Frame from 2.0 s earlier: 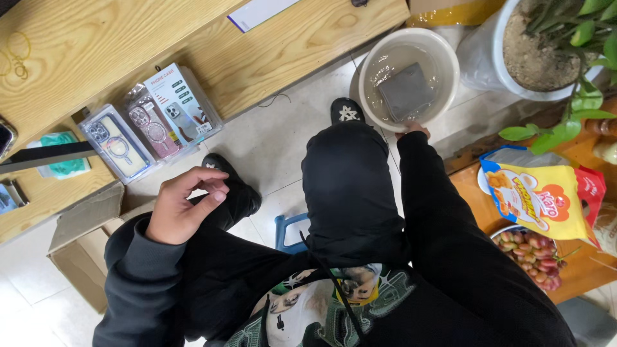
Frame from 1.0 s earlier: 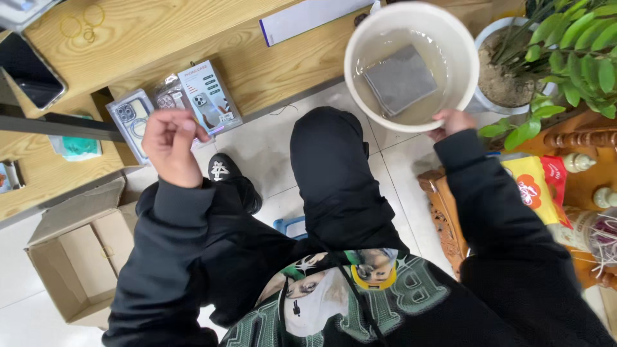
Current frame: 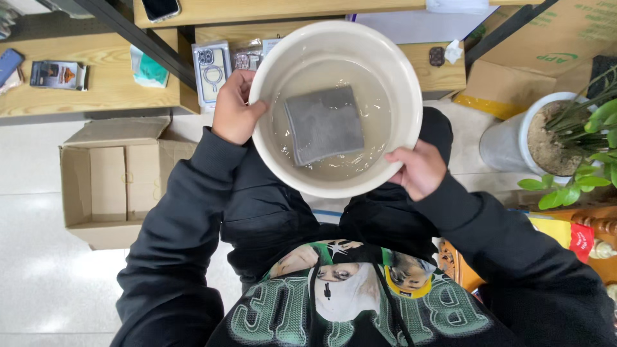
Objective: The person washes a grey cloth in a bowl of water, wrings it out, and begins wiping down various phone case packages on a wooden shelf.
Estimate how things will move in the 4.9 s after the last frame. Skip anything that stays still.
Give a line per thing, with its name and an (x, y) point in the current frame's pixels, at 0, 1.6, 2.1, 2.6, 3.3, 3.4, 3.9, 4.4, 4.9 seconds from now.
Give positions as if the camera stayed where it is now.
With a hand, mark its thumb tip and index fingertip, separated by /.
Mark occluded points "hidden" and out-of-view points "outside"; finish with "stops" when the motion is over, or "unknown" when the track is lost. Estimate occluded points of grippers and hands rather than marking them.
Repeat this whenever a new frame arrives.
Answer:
white plastic basin: (335, 109) (339, 136) (341, 137) (339, 136) (340, 131) stops
grey cloth: (324, 124) (332, 135) (333, 141) (330, 142) (330, 131) (331, 133) (336, 117) (333, 129) (341, 132)
left hand: (266, 107)/(262, 82) (278, 135)/(272, 110) unknown
right hand: (387, 158)/(389, 144) (342, 44)/(360, 54) (345, 67)/(376, 74) (345, 74)/(362, 72) (340, 141)/(344, 130) (345, 133)/(353, 123) (352, 118)/(351, 113) (352, 119)/(353, 108) (350, 116)/(343, 108)

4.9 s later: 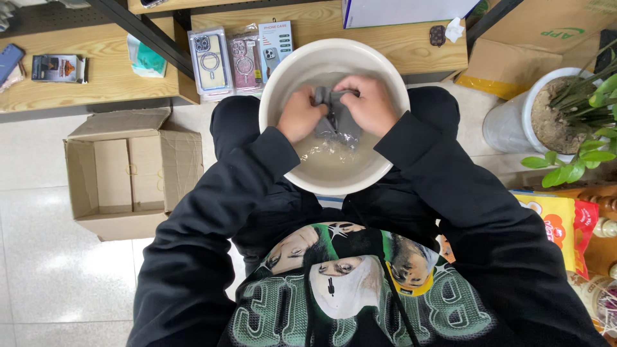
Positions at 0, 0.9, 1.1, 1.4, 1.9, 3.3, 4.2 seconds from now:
left hand: (332, 107)/(322, 100) (328, 82)/(323, 86) (328, 80)/(333, 93) (326, 85)/(332, 98) (315, 109)/(307, 101) (327, 85)/(332, 95) (317, 102)/(308, 111)
right hand: (343, 99)/(336, 91) (331, 79)/(328, 82) (336, 80)/(334, 93) (331, 86)/(328, 99) (346, 109)/(350, 93) (335, 85)/(330, 99) (334, 101)/(345, 106)

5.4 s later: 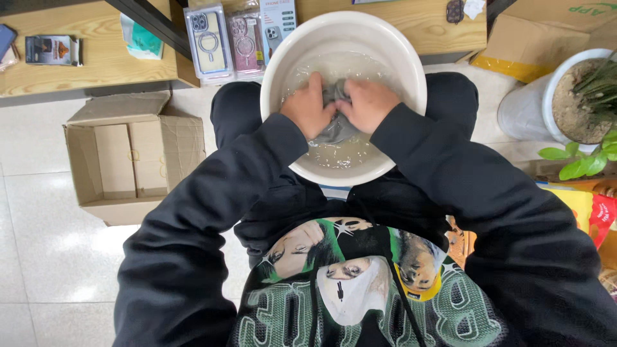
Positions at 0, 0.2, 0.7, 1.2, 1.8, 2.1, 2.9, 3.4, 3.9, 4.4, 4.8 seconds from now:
grey cloth: (335, 112) (332, 111) (336, 107) (336, 101) (339, 98) (330, 105) (335, 100) (337, 94) (331, 100) (332, 98) (340, 95)
left hand: (333, 104)/(319, 93) (323, 103)/(309, 96) (332, 69)/(335, 84) (332, 83)/(320, 75) (336, 80)/(329, 81) (321, 72)/(328, 85) (331, 77)/(316, 76) (339, 81)/(332, 77) (333, 78)/(338, 93) (326, 65)/(328, 84) (328, 103)/(318, 95)
right hand: (340, 101)/(351, 101) (343, 96)/(352, 102) (339, 73)/(332, 83) (339, 90)/(346, 96) (342, 72)/(347, 78) (329, 85)/(328, 97) (346, 99)/(356, 98) (343, 72)/(351, 87) (340, 75)/(336, 92) (336, 81)/(341, 97) (355, 98)/(361, 92)

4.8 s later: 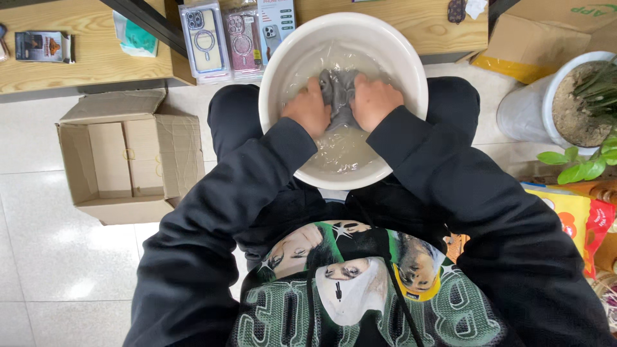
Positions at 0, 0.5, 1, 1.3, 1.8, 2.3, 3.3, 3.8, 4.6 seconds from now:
grey cloth: (340, 98) (336, 107) (333, 107) (332, 116) (340, 108) (360, 83) (350, 79) (349, 114) (334, 105)
left hand: (328, 106)/(317, 98) (334, 76)/(342, 82) (330, 77)/(339, 81) (322, 77)/(321, 77) (321, 116)/(320, 95) (361, 128)/(351, 63) (325, 94)/(332, 56) (344, 99)/(342, 100) (338, 125)/(333, 124)
right hand: (355, 102)/(362, 96) (345, 73)/(336, 87) (339, 77)/(332, 91) (329, 93)/(332, 107) (352, 104)/(360, 99) (350, 42)/(362, 60) (341, 101)/(339, 92) (336, 138)/(341, 123) (347, 103)/(349, 104)

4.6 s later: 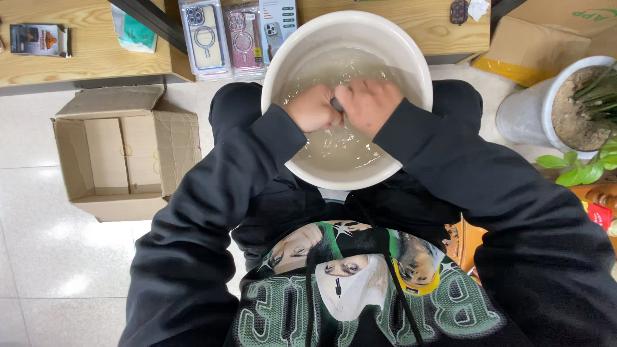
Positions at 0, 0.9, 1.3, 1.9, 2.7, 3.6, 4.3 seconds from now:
grey cloth: (337, 104) (347, 107) (345, 108) (345, 109) (360, 103) (338, 100) (337, 100)
left hand: (341, 124)/(336, 123) (338, 107)/(337, 106) (344, 120)/(339, 120) (355, 131)/(348, 132) (347, 106)/(357, 90) (350, 120)/(347, 111) (354, 118)/(350, 107)
right hand: (350, 102)/(353, 104) (338, 115)/(354, 113) (355, 108)/(359, 104) (357, 98)/(359, 101) (349, 131)/(378, 120) (349, 83)/(355, 86) (352, 84)/(354, 90)

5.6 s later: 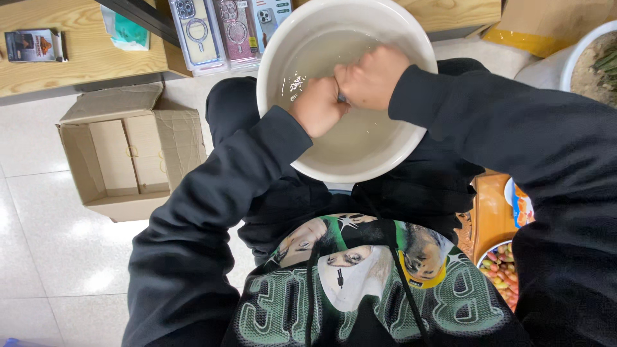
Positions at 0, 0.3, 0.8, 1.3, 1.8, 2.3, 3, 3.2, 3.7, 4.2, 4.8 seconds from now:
white plastic basin: (347, 89) (347, 89) (347, 89) (347, 89) (347, 89) (344, 90) (388, 34) (422, 18) (485, 42) (490, 71) (483, 80)
grey cloth: (341, 96) (337, 88) (335, 80) (333, 74) (335, 44) (328, 57) (313, 28) (311, 29) (329, 47) (317, 55) (304, 58)
left hand: (346, 110)/(344, 108) (355, 104)/(340, 103) (353, 95)/(326, 100) (350, 88)/(322, 93) (332, 61)/(335, 69) (328, 74)/(324, 91) (315, 47)/(315, 63) (313, 45)/(312, 59) (331, 60)/(327, 72) (319, 69)/(318, 73) (305, 72)/(304, 74)
right hand: (353, 79)/(358, 83) (354, 61)/(359, 74) (350, 67)/(354, 69) (341, 65)/(345, 64) (364, 35)/(361, 22) (372, 45)/(396, 39) (446, 25)/(465, 18) (478, 26)/(499, 22) (520, 63)/(513, 66) (494, 110)/(495, 113) (474, 114)/(475, 124)

